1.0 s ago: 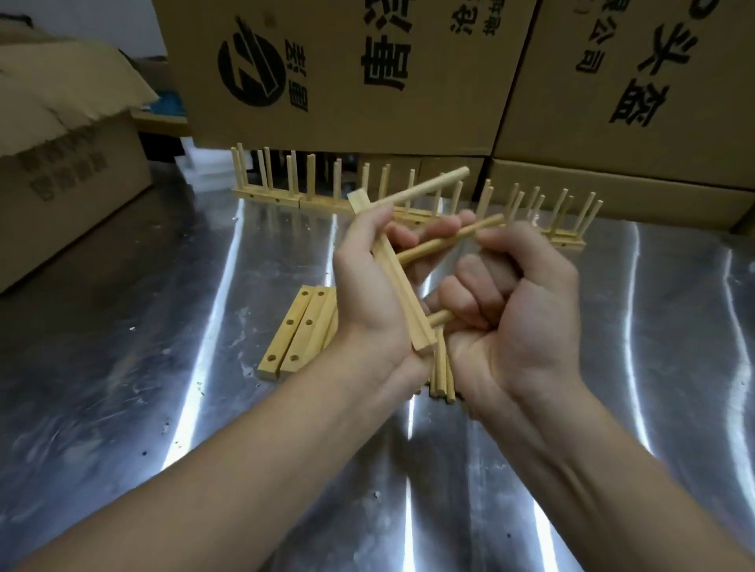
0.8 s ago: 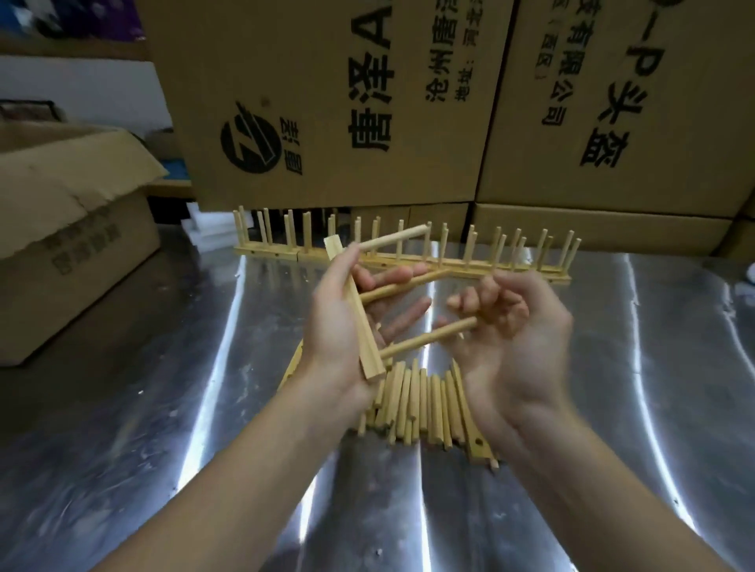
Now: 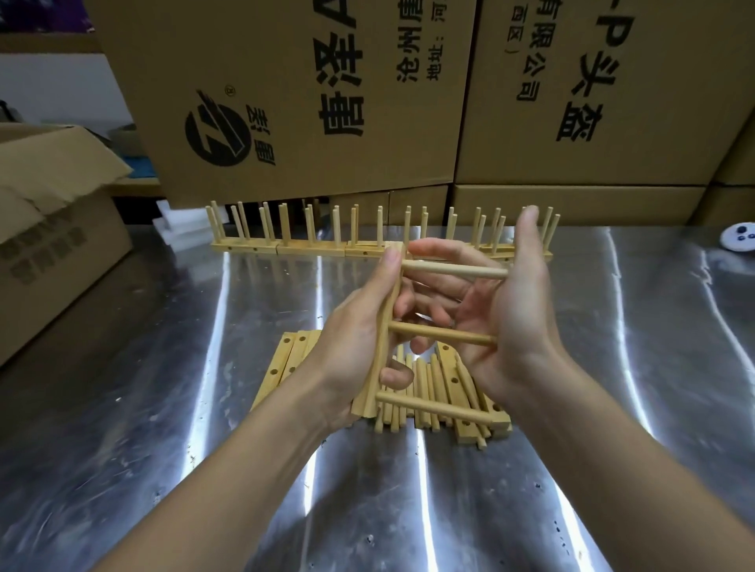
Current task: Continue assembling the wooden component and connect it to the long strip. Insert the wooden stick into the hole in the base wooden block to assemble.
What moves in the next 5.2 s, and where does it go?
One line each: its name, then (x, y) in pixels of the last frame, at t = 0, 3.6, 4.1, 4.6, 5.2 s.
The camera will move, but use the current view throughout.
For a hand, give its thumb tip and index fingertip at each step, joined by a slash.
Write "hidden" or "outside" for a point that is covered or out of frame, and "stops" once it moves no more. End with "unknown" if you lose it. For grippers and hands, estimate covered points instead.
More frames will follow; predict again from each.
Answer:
wooden block with three pegs: (385, 330) (234, 251) stops
three-hole wooden base block: hidden (336, 380) hidden hidden (239, 343)

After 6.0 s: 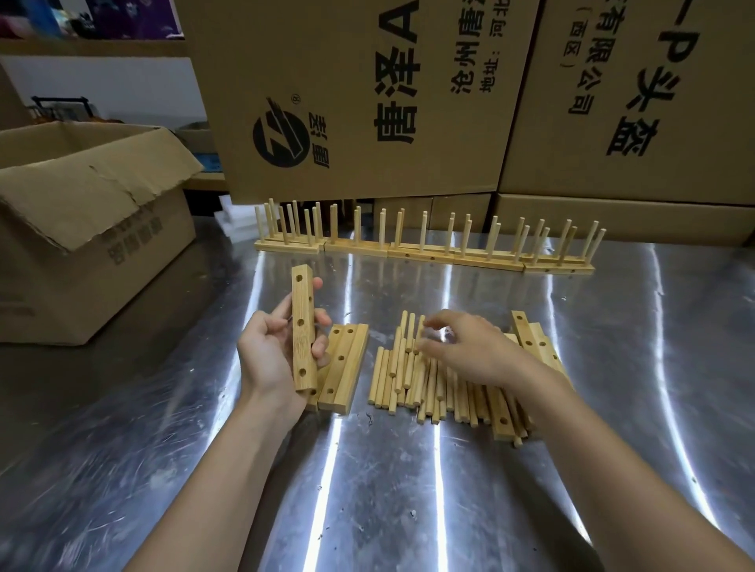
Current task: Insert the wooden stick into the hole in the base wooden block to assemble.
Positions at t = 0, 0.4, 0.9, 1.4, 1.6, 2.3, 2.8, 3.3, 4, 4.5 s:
three-hole wooden base block: (303, 329) (311, 328) (391, 367) (418, 386) (417, 385) (421, 357) (435, 373) (445, 380) (460, 458) (518, 516)
wooden dowel stick: hidden (420, 370) (432, 372) (443, 371) (440, 370) (462, 355) (478, 366) (483, 368) (519, 394) (499, 410)
left hand: (288, 319)/(328, 285) (295, 318)/(335, 285) (385, 328)/(420, 323) (417, 346)/(439, 328) (416, 346)/(440, 330) (438, 353)/(435, 309) (450, 383)/(454, 331) (460, 387)/(465, 335) (467, 392)/(489, 436) (502, 460)/(467, 427)
right hand: (413, 340)/(420, 320) (402, 406)/(412, 310) (414, 431)/(450, 317) (426, 415)/(447, 335) (426, 419)/(443, 334) (481, 374)/(454, 348) (474, 366)/(475, 390) (483, 366)/(476, 396) (545, 338)/(553, 389) (482, 366)/(535, 410)

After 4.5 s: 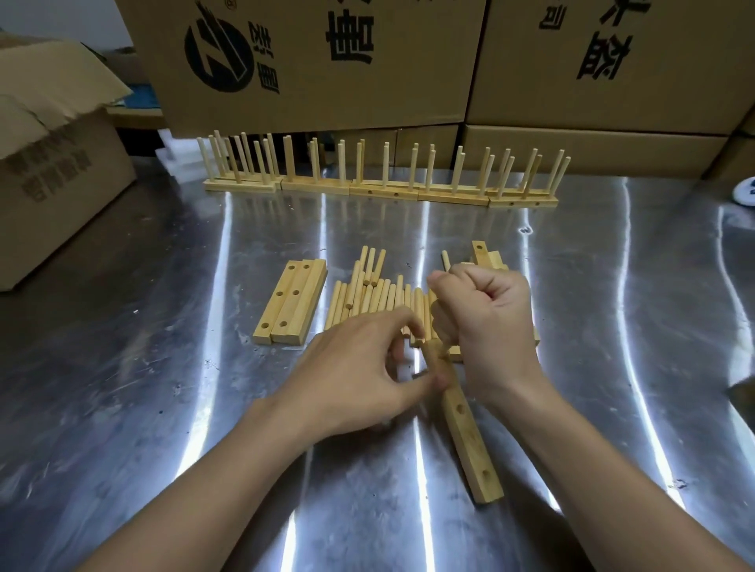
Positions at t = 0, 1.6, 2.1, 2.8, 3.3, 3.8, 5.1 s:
three-hole wooden base block: (462, 421) (464, 433) (464, 435) (438, 424) (436, 427) (432, 427) (403, 376)
wooden dowel stick: (446, 324) hidden hidden (444, 331) (441, 327) (436, 338) (336, 332)
left hand: (449, 372)/(419, 347) (417, 569)/(462, 451) (490, 542)/(525, 434) (418, 309)/(415, 296) (444, 338)/(449, 337) (463, 335)/(458, 345) (378, 330)/(358, 337)
right hand: (430, 282)/(480, 320) (417, 288)/(455, 326) (420, 290)/(452, 326) (454, 285)/(429, 299) (433, 318)/(463, 331) (449, 309)/(472, 337) (465, 322)/(490, 349)

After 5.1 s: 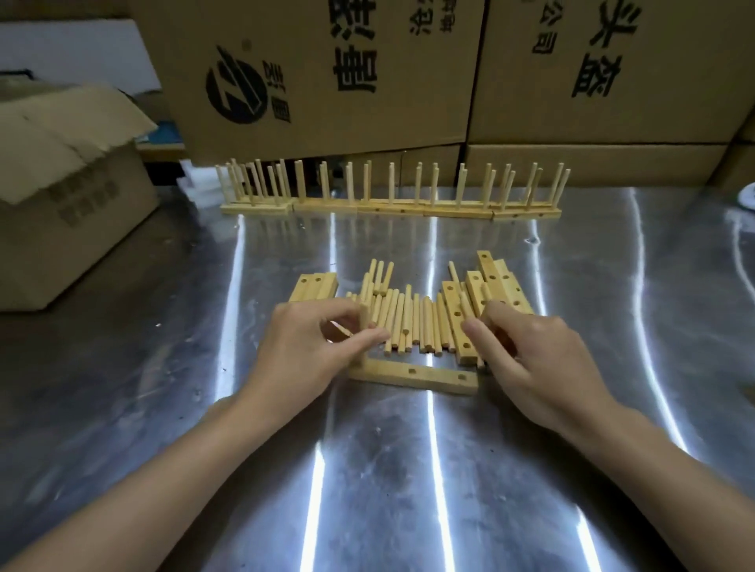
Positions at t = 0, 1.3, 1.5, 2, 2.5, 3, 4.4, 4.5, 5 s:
three-hole wooden base block: (413, 376) (405, 366) (404, 366) (403, 368) (394, 368) (387, 369) (395, 371) stops
wooden dowel stick: hidden (406, 308) (396, 289) (405, 329) (404, 382) (392, 436) (405, 350) (408, 340) (408, 332)
left hand: (387, 332)/(368, 340) (368, 376)/(361, 355) (369, 376)/(364, 355) (369, 377)/(371, 346) (369, 376)/(372, 346) (369, 376)/(372, 348) (369, 375)/(372, 360) stops
right hand: (471, 321)/(497, 349) (394, 335)/(394, 271) (386, 328)/(391, 247) (407, 334)/(395, 305) (421, 313)/(404, 351) (403, 429)/(398, 416) (374, 317)/(424, 319) (376, 320)/(428, 317) (375, 332)/(413, 321)

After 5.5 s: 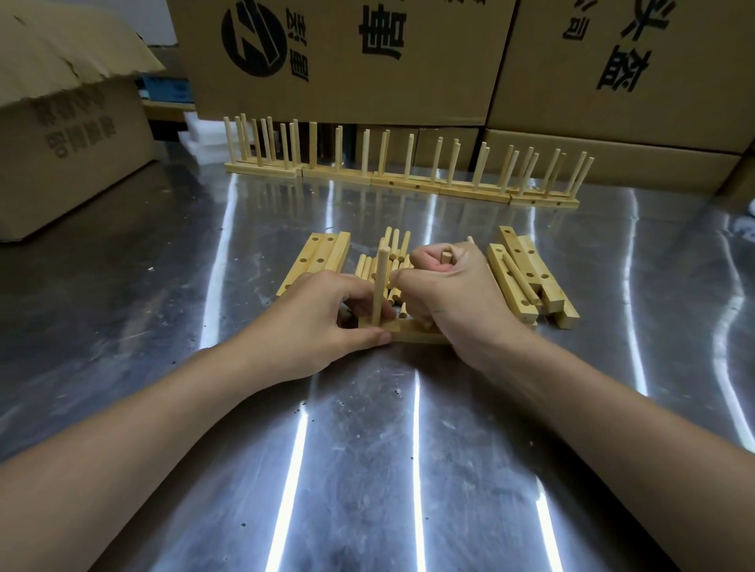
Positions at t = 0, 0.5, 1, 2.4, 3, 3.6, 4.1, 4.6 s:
three-hole wooden base block: (416, 331) (426, 328) (411, 330) (425, 329) (406, 334) (411, 346) stops
wooden dowel stick: (380, 287) (379, 287) (378, 291) (378, 289) (354, 295) (357, 304) stops
wooden dowel stick: (440, 283) (436, 286) hidden (435, 286) (414, 298) (420, 311) stops
wooden dowel stick: hidden hidden hidden hidden hidden (378, 260) (386, 202) (470, 212)
left hand: (387, 334)/(393, 317) (390, 336)/(394, 318) (392, 337)/(391, 324) (391, 339)/(394, 320) (371, 345)/(370, 325) (375, 352)/(372, 335) stops
right hand: (398, 288)/(449, 281) (462, 194)/(416, 247) (401, 254)/(429, 277) (409, 214)/(414, 254) (421, 232)/(417, 233) (369, 273)/(371, 235) (386, 178)/(367, 196) (502, 191)/(443, 210)

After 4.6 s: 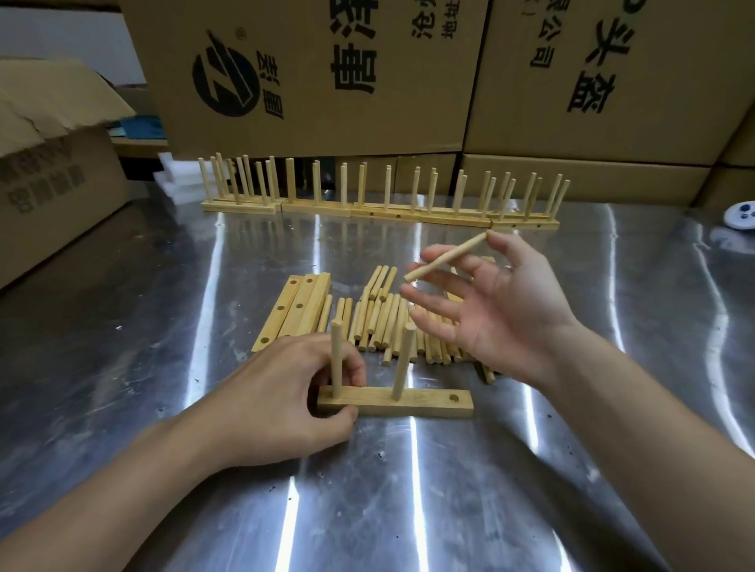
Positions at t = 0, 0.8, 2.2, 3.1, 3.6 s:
three-hole wooden base block: (396, 401) (396, 391) (396, 391) (393, 393) (364, 237)
wooden dowel stick: (336, 357) (337, 352) (341, 350) (341, 358) (298, 169)
wooden dowel stick: (403, 361) (403, 349) (406, 347) (404, 351) (364, 181)
wooden dowel stick: (446, 257) (455, 361) (465, 336) (463, 342) (426, 189)
left hand: (358, 410)/(356, 391) (361, 406)/(359, 385) (361, 409)/(355, 394) (362, 344)/(362, 351) (322, 190)/(314, 199)
right hand: (477, 233)/(418, 258) (473, 302)/(480, 328) (424, 344)/(474, 335) (419, 310)/(460, 354) (558, 243)/(534, 247)

